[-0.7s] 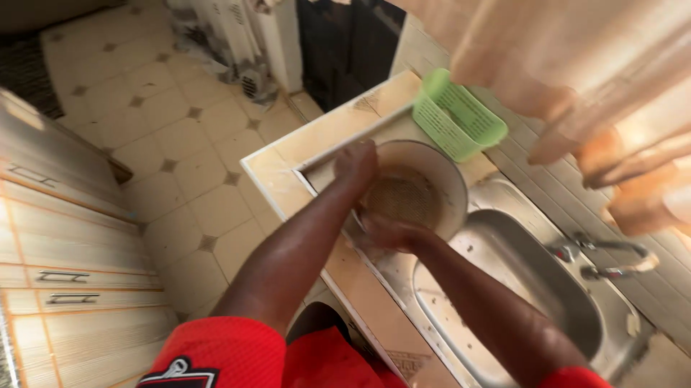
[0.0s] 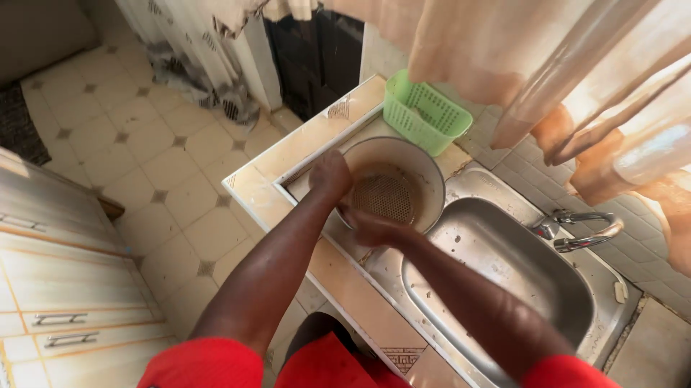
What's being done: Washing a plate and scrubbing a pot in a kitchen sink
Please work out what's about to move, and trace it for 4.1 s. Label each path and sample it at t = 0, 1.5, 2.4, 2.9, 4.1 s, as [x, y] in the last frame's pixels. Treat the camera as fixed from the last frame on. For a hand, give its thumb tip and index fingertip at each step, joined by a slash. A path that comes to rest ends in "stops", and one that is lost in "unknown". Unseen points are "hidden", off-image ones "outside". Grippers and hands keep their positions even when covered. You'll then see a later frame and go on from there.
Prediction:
stained metal pot: [389, 190] [390, 198] [392, 209] [390, 203] [377, 190]
left hand: [347, 170]/[337, 165] [349, 176]/[350, 158] [354, 176]/[360, 161] [343, 179]/[346, 163] [336, 185]/[332, 166]
right hand: [349, 235]/[333, 225] [366, 260]/[364, 258] [397, 278]/[376, 269] [353, 251]/[331, 235] [351, 242]/[337, 219]

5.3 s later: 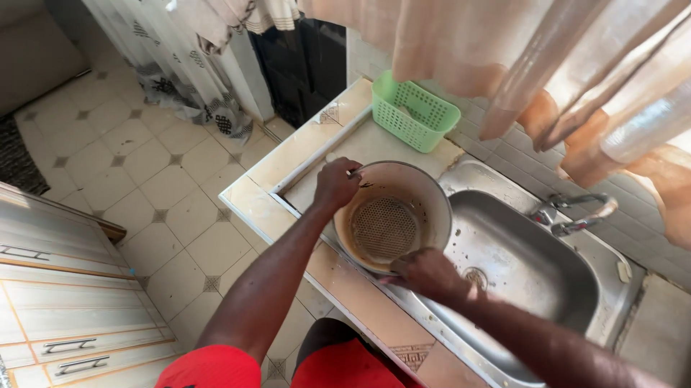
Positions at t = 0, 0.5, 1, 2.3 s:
stained metal pot: [391, 218] [369, 186] [368, 185] [384, 193]
left hand: [360, 172]/[360, 167] [320, 182]/[323, 171] [320, 189]/[313, 164] [338, 196]/[358, 203]
right hand: [386, 281]/[398, 271] [349, 241]/[354, 240] [334, 244]/[347, 238] [423, 213]/[417, 214]

